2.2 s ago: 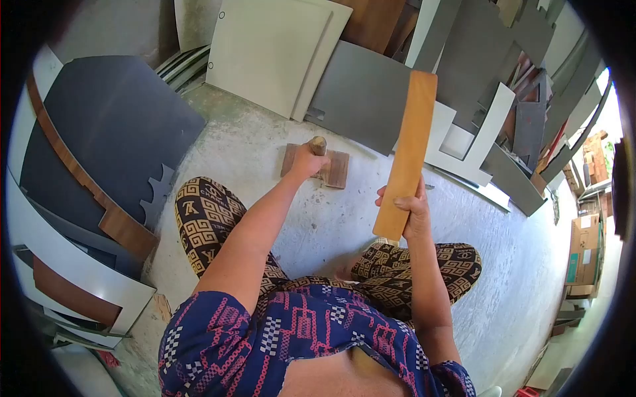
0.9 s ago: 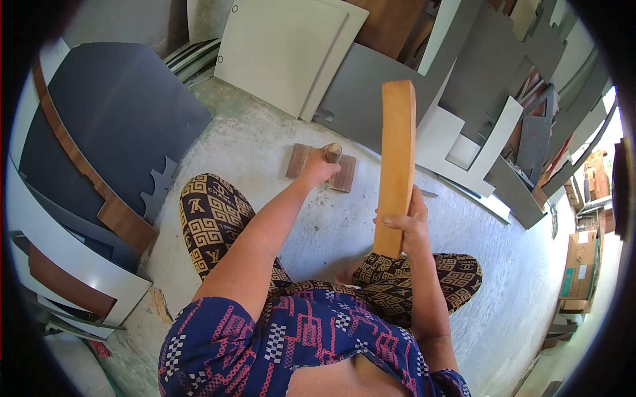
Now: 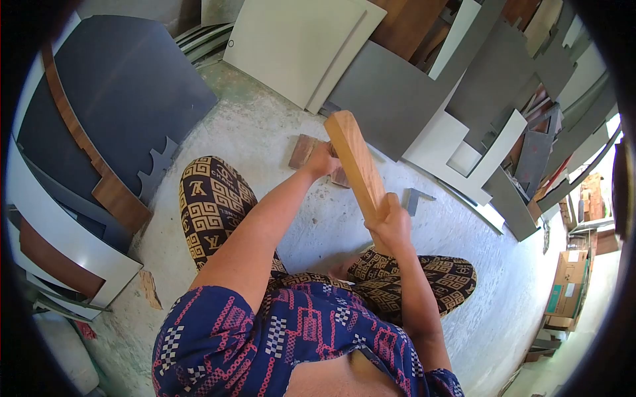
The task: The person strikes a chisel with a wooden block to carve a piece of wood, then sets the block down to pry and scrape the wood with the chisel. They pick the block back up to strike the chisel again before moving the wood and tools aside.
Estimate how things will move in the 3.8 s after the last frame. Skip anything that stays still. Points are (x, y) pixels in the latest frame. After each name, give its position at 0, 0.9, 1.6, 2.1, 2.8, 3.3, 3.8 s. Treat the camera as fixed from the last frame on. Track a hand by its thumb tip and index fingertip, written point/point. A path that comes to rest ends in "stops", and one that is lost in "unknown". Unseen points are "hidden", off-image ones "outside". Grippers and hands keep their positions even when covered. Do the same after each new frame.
long light wooden block: (362, 176) (397, 171) (377, 171) (406, 174) (385, 157) (382, 146) (352, 159)
wooden-handled chisel: (332, 153) (331, 149) (338, 153) (320, 144) (303, 141) (314, 144) (320, 144)
left hand: (345, 162)/(349, 148) (337, 160)/(335, 151) (344, 164)/(347, 155) (331, 155)/(327, 143) (315, 153)/(311, 142) (320, 155)/(317, 145) (327, 152)/(325, 141)
right hand: (370, 223)/(386, 203) (387, 209)/(399, 201) (374, 214)/(391, 203) (401, 204)/(400, 190) (372, 202)/(383, 175) (362, 203)/(384, 175) (359, 213)/(375, 193)

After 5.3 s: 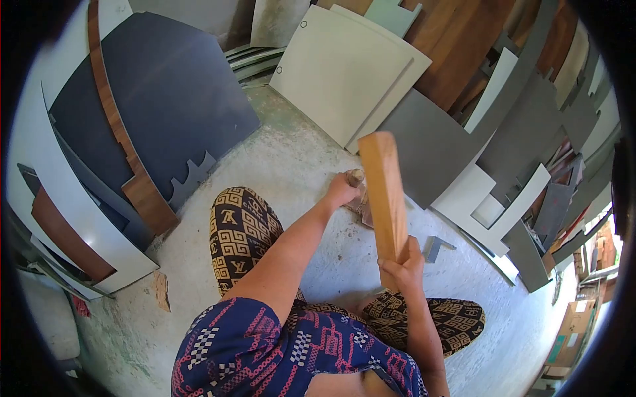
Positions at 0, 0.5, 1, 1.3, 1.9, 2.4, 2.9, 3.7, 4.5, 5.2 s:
long light wooden block: (389, 206) (392, 218) (390, 246) (390, 245) (388, 244) (388, 243) (406, 206) (388, 206) (378, 217) (390, 246)
wooden-handled chisel: (354, 182) (354, 182) (339, 175) (350, 181) (351, 175) (350, 179) (355, 182) (355, 180) (353, 182) (341, 169)
left hand: (361, 191)/(360, 180) (358, 190)/(358, 180) (352, 179)/(344, 175) (359, 191)/(355, 182) (362, 187)/(358, 179) (359, 190)/(356, 184) (360, 193)/(357, 182) (361, 192)/(359, 184) (364, 192)/(363, 182) (354, 177)/(348, 170)
right hand: (381, 260)/(399, 242) (382, 261)/(395, 250) (382, 263)/(390, 259) (381, 266)/(389, 260) (374, 269)/(388, 256) (374, 266)/(389, 257) (383, 264)/(406, 234) (379, 269)/(398, 234) (374, 266)/(390, 242) (378, 272)/(398, 261)

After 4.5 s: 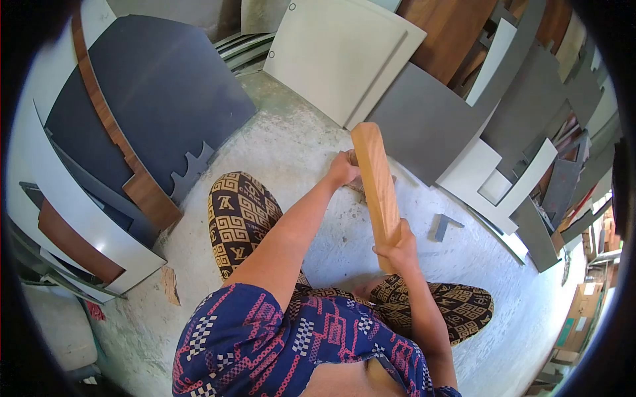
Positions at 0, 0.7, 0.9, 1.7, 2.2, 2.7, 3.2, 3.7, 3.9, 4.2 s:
long light wooden block: (380, 195) (395, 225) (394, 225) (382, 191) (378, 192) (379, 193) (376, 191) (380, 192) (403, 190) (394, 222)
wooden-handled chisel: (353, 161) (339, 148) (345, 153) (349, 156) (347, 157) (346, 158) (348, 159) (349, 160) (339, 153) (349, 153)
left hand: (365, 171)/(364, 161) (353, 156)/(347, 149) (357, 162)/(353, 154) (362, 165)/(360, 157) (366, 164)/(361, 156) (362, 167)/(360, 155) (362, 165)/(360, 153) (361, 169)/(361, 160) (350, 162)/(347, 157) (357, 162)/(354, 154)
right hand: (377, 246)/(394, 220) (383, 253)/(404, 240) (382, 254)/(405, 239) (384, 240)/(398, 216) (382, 244)/(400, 221) (380, 244)/(397, 229) (384, 241)/(400, 222) (382, 240)/(400, 230) (394, 233)/(410, 225) (391, 252)/(408, 240)

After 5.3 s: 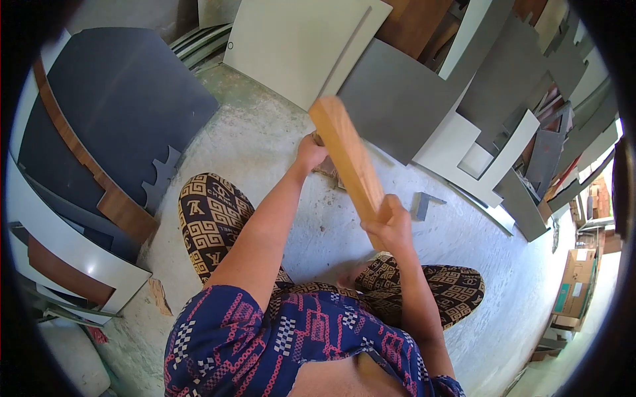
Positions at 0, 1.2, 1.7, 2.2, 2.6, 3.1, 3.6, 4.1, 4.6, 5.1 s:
long light wooden block: (355, 169) (378, 206) (375, 208) (392, 153) (381, 145) (375, 171) (381, 166) (360, 158) (382, 175) (392, 197)
left hand: (335, 148)/(331, 140) (326, 152)/(320, 148) (327, 152)/(323, 147) (328, 152)/(324, 145) (330, 153)/(326, 144) (324, 145)/(320, 144) (327, 148)/(323, 144) (329, 150)/(324, 142) (327, 156)/(323, 151) (321, 159)/(315, 154)
right hand: (365, 224)/(382, 204) (377, 234)/(393, 221) (373, 244)/(391, 225) (367, 217)/(390, 194) (366, 216)/(387, 193) (371, 221)/(382, 209) (372, 216)/(388, 203) (358, 219)/(376, 203) (377, 213)/(394, 204) (386, 220)/(402, 212)

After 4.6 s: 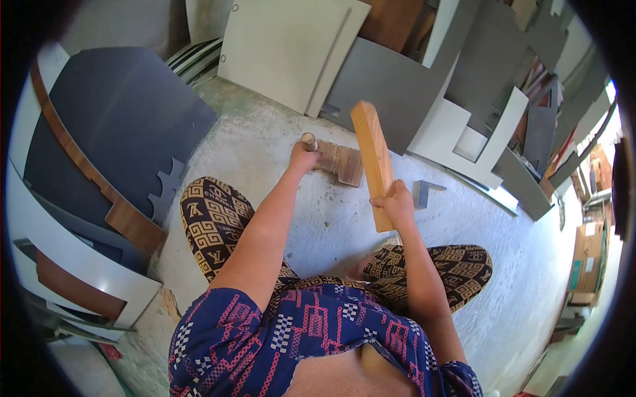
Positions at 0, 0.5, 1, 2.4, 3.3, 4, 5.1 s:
long light wooden block: (376, 165) (387, 187) (390, 184) (378, 156) (359, 174) (400, 154) (380, 143)
wooden-handled chisel: (310, 146) (304, 145) (298, 147) (318, 153) (319, 154) (313, 149) (323, 158)
left hand: (321, 154)/(317, 149) (315, 157)/(310, 153) (312, 155)/(306, 151) (332, 164)/(323, 160) (331, 164)/(324, 161) (326, 155)/(320, 153) (336, 166)/(327, 162)
right hand: (374, 202)/(391, 192) (385, 209)/(400, 201) (392, 203)/(402, 194) (375, 198)/(390, 181) (365, 212)/(375, 200) (394, 192)/(402, 182) (376, 204)/(391, 188)

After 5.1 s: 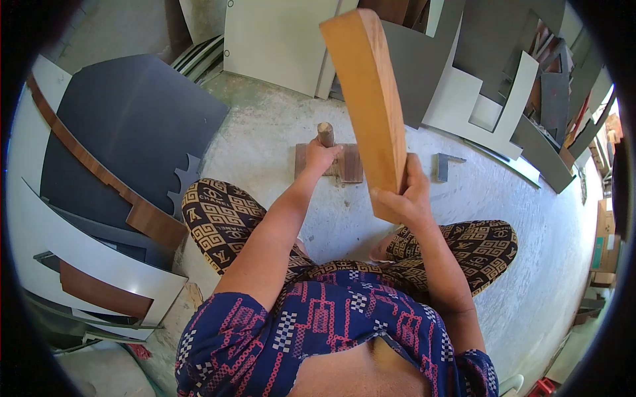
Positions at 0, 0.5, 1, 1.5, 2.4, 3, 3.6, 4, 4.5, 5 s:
long light wooden block: (379, 121) (388, 146) (384, 163) stops
wooden-handled chisel: (327, 140) (309, 127) (251, 97) (232, 96) (243, 95) (250, 100) (242, 104) (275, 122) (289, 132) (292, 136)
notched dark brown wood piece: (331, 163) (331, 163) (331, 163) (331, 158) (349, 125) (350, 138) (329, 143) stops
left hand: (341, 147)/(331, 144) (326, 125)/(318, 124) (275, 101)/(268, 95) (259, 94)/(251, 90) (272, 94)/(261, 89) (278, 100)/(268, 95) (271, 104)/(258, 99) (298, 123)/(287, 122) (306, 134)/(296, 128) (306, 140)/(300, 135)
right hand: (375, 190)/(393, 171) (381, 174)/(394, 170) (378, 187)/(391, 178) (343, 185)/(359, 155) (361, 136)/(345, 144) (349, 155)/(351, 156) (351, 165)/(351, 153) (364, 170)/(373, 155) (376, 199)/(396, 182) (372, 199)/(390, 182)

